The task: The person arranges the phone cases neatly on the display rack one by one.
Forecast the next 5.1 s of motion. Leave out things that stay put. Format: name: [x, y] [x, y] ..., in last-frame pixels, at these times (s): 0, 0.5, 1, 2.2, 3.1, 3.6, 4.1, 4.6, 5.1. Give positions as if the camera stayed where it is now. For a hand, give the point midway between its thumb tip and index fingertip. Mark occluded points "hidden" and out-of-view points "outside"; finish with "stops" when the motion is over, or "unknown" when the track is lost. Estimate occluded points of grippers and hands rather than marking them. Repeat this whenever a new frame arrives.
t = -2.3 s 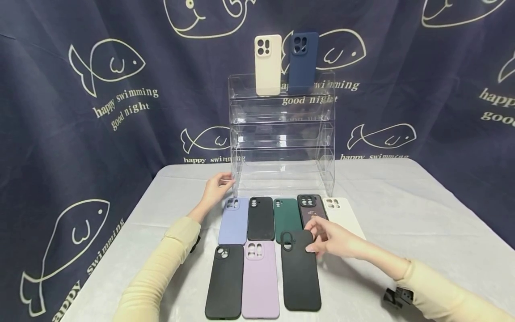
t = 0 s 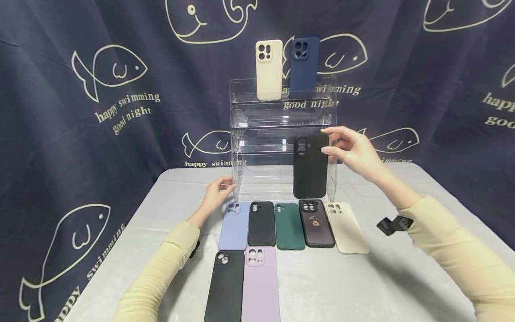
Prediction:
black phone case with vertical camera holes: [311, 166] [311, 145] [311, 122] [310, 91] [301, 95] stops
right hand: [328, 140] [330, 120] [332, 99] [331, 71] [319, 76] [325, 79] [334, 89] [338, 107] [334, 129]

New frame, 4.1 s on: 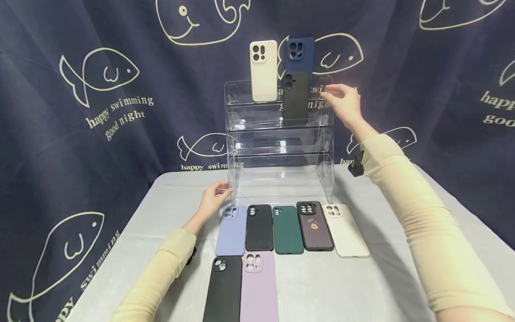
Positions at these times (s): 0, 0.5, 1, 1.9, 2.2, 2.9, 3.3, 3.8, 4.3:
right hand: [330, 89] [334, 108] [331, 130] [317, 173] [309, 186] [289, 217] [275, 237] [264, 252] [265, 262]

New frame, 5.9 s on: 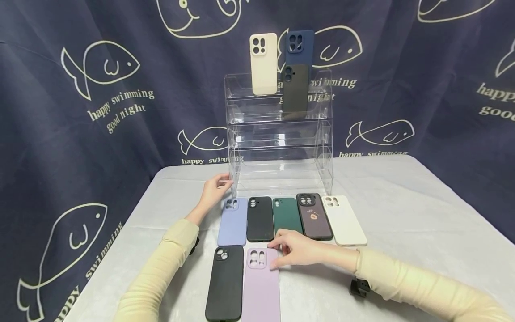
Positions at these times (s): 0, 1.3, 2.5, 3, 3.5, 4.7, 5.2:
lilac phone case: [262, 286] [263, 281] [272, 236] [277, 214] [280, 192] [280, 128] [276, 105]
right hand: [274, 258] [281, 255] [283, 206] [289, 184] [294, 162] [298, 100] [295, 78]

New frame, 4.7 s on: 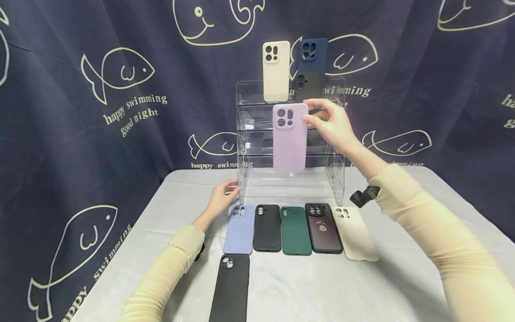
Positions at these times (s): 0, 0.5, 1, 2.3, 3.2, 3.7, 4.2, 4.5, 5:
lilac phone case: [291, 137] [287, 114] [281, 97] [275, 100] stops
right hand: [310, 109] [307, 87] [300, 70] [293, 76] [314, 86] [331, 104] [348, 131] [352, 147] [350, 169]

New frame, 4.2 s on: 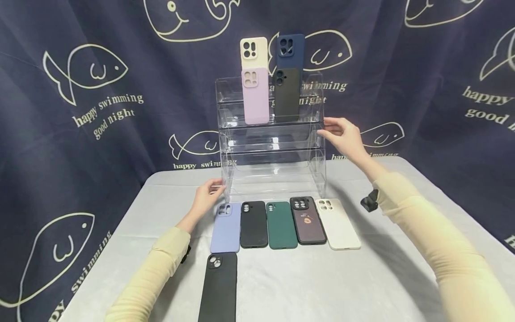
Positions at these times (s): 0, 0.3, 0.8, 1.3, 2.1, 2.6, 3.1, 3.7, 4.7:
left hand: [228, 184] [229, 184] [228, 184] [228, 184] [229, 184] [228, 184] [226, 188] [216, 212] [218, 250]
right hand: [327, 125] [332, 140] [331, 162] [329, 170] stops

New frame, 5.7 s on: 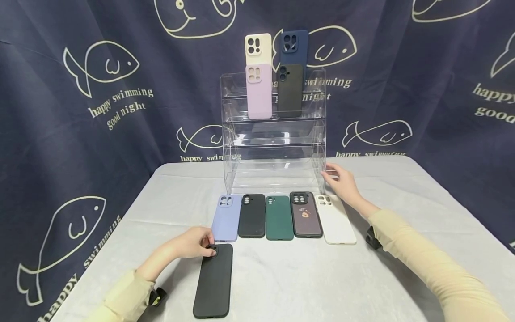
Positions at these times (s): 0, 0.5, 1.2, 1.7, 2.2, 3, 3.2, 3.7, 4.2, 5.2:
black phone case with diagonal camera holes: [213, 280] [217, 260] [228, 242] [244, 223] [251, 202] [268, 179] [271, 173] [277, 152] [279, 130] [285, 107]
left hand: [217, 251] [220, 232] [232, 213] [244, 197] [252, 181] [263, 157] [265, 150] [271, 128] [271, 106] [279, 85]

